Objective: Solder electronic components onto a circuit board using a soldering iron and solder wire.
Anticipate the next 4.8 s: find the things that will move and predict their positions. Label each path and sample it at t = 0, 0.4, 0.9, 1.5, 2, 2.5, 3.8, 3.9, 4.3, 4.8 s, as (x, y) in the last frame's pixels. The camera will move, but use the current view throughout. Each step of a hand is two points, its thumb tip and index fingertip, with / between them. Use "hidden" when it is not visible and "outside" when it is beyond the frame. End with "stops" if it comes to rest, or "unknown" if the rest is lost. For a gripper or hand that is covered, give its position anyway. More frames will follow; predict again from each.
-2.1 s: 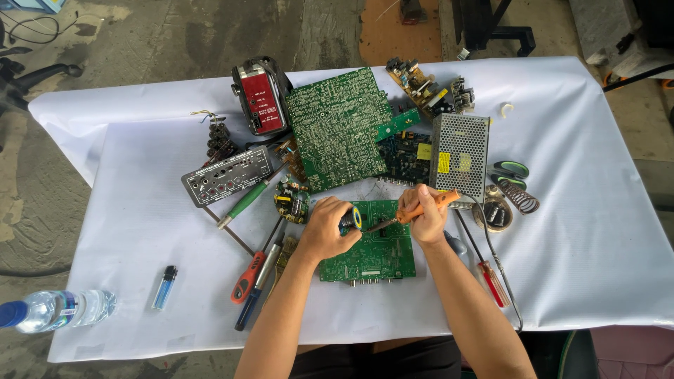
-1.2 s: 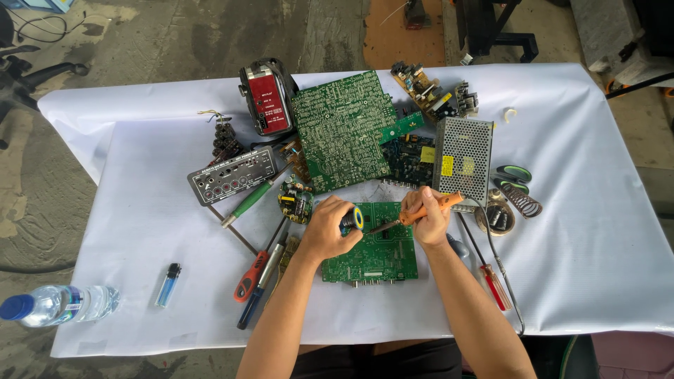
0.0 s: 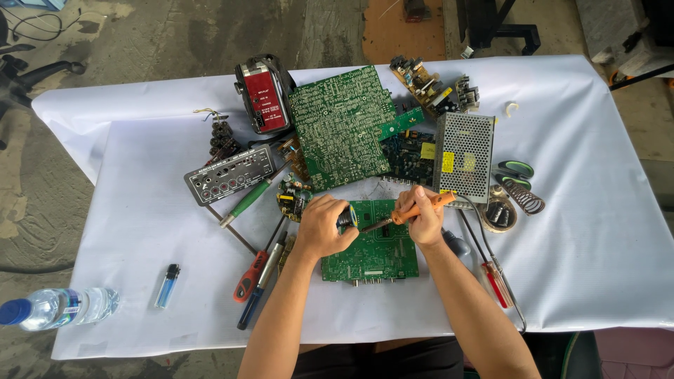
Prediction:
blue and yellow solder wire spool: (347, 217) (346, 217) (347, 216) (348, 217) (349, 217) (350, 218) (358, 231) stops
left hand: (349, 228)/(347, 214) (349, 228)/(348, 214) (350, 228)/(348, 214) (351, 224)/(349, 214) (352, 224)/(349, 212) (353, 227)/(352, 216) (364, 240)/(361, 228) stops

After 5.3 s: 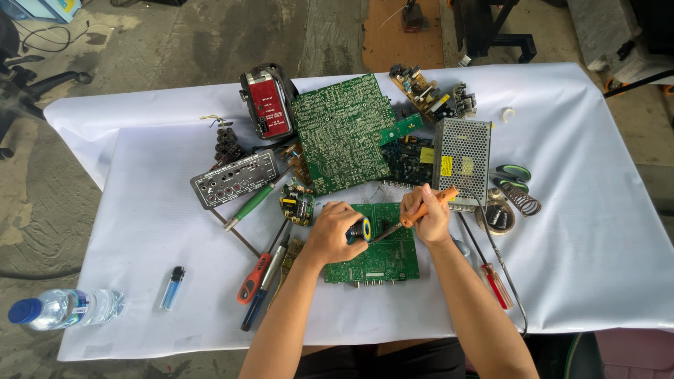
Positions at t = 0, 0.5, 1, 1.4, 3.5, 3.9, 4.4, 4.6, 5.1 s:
orange-handled soldering iron: (416, 215) (416, 215) (410, 221) (403, 221) (545, 231) (539, 235) (540, 243) stops
blue and yellow solder wire spool: (360, 228) (360, 228) (349, 227) (272, 201) (266, 237) stops
green circuit board with ports and black heatsink: (372, 243) (372, 243) (372, 243) (372, 243) (372, 243) (372, 243) (378, 250) (384, 252) (384, 253)
left hand: (366, 240)/(362, 227) (366, 240)/(361, 227) (356, 234)/(353, 221) (289, 202)/(275, 192) outside (356, 271)/(331, 249) (353, 267)/(332, 242) (356, 269)/(335, 243) (359, 247)/(357, 246)
right hand: (427, 188)/(413, 218) (425, 188)/(413, 217) (424, 190)/(407, 219) (419, 185)/(404, 214) (560, 213)/(541, 226) (544, 222)/(539, 229) (497, 261)/(515, 252) (445, 281)/(456, 271) (424, 284)/(435, 256)

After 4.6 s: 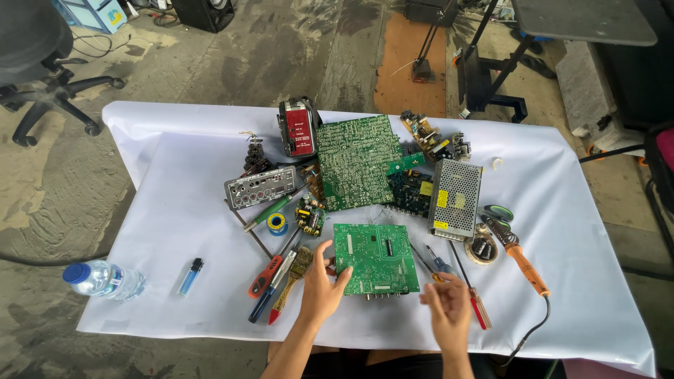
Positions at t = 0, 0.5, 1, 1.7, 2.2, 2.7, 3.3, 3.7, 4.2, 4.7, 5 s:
green circuit board with ports and black heatsink: (375, 259) (376, 260) (381, 224) (369, 218) (371, 221) (370, 222) (372, 223) (373, 222) (378, 221) stops
left hand: (349, 269)/(332, 243) (355, 246)/(352, 247) (343, 206)/(349, 205) (347, 215)/(336, 201) (351, 216)/(343, 202) (357, 222)/(345, 202) (352, 223)/(344, 203) (360, 219)/(347, 202) (330, 217)/(343, 226) (328, 218)/(340, 210) (358, 219)/(354, 207)
right hand: (429, 289)/(439, 281) (409, 290)/(421, 266) (415, 250)/(431, 227) (397, 221)/(407, 208) (397, 227)/(407, 214) (396, 230)/(405, 215) (398, 231)/(408, 217) (399, 229)/(409, 216) (411, 224)/(416, 214) stops

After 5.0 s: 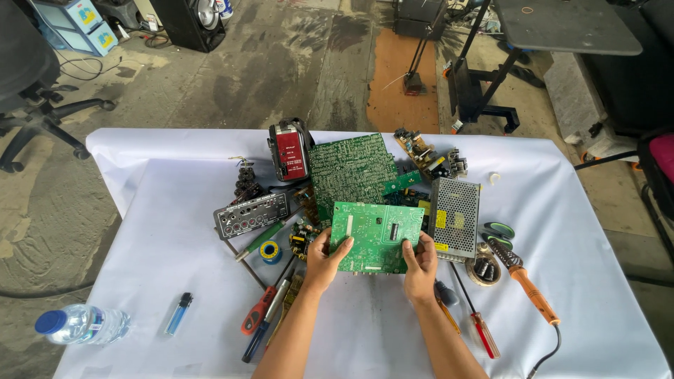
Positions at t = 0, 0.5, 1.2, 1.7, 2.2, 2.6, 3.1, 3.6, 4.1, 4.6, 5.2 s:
green circuit board with ports and black heatsink: (375, 238) (375, 239) (376, 240) (378, 238) (373, 238) (390, 252) (385, 238) (378, 240) stops
left hand: (354, 240)/(350, 227) (354, 241)/(348, 233) (352, 244)/(343, 230) (357, 263)/(340, 233) (354, 245)/(334, 219) (332, 240)/(353, 221) (358, 250)/(347, 229) (361, 244)/(348, 244) stops
right hand: (408, 243)/(414, 231) (400, 245)/(414, 232) (388, 254)/(416, 234) (391, 251)/(417, 232) (409, 257)/(438, 228) (423, 263)/(427, 256) (414, 241)/(421, 257) (407, 245)/(423, 232) (408, 244)/(425, 232) (407, 246)/(425, 231) (408, 248)/(419, 230)

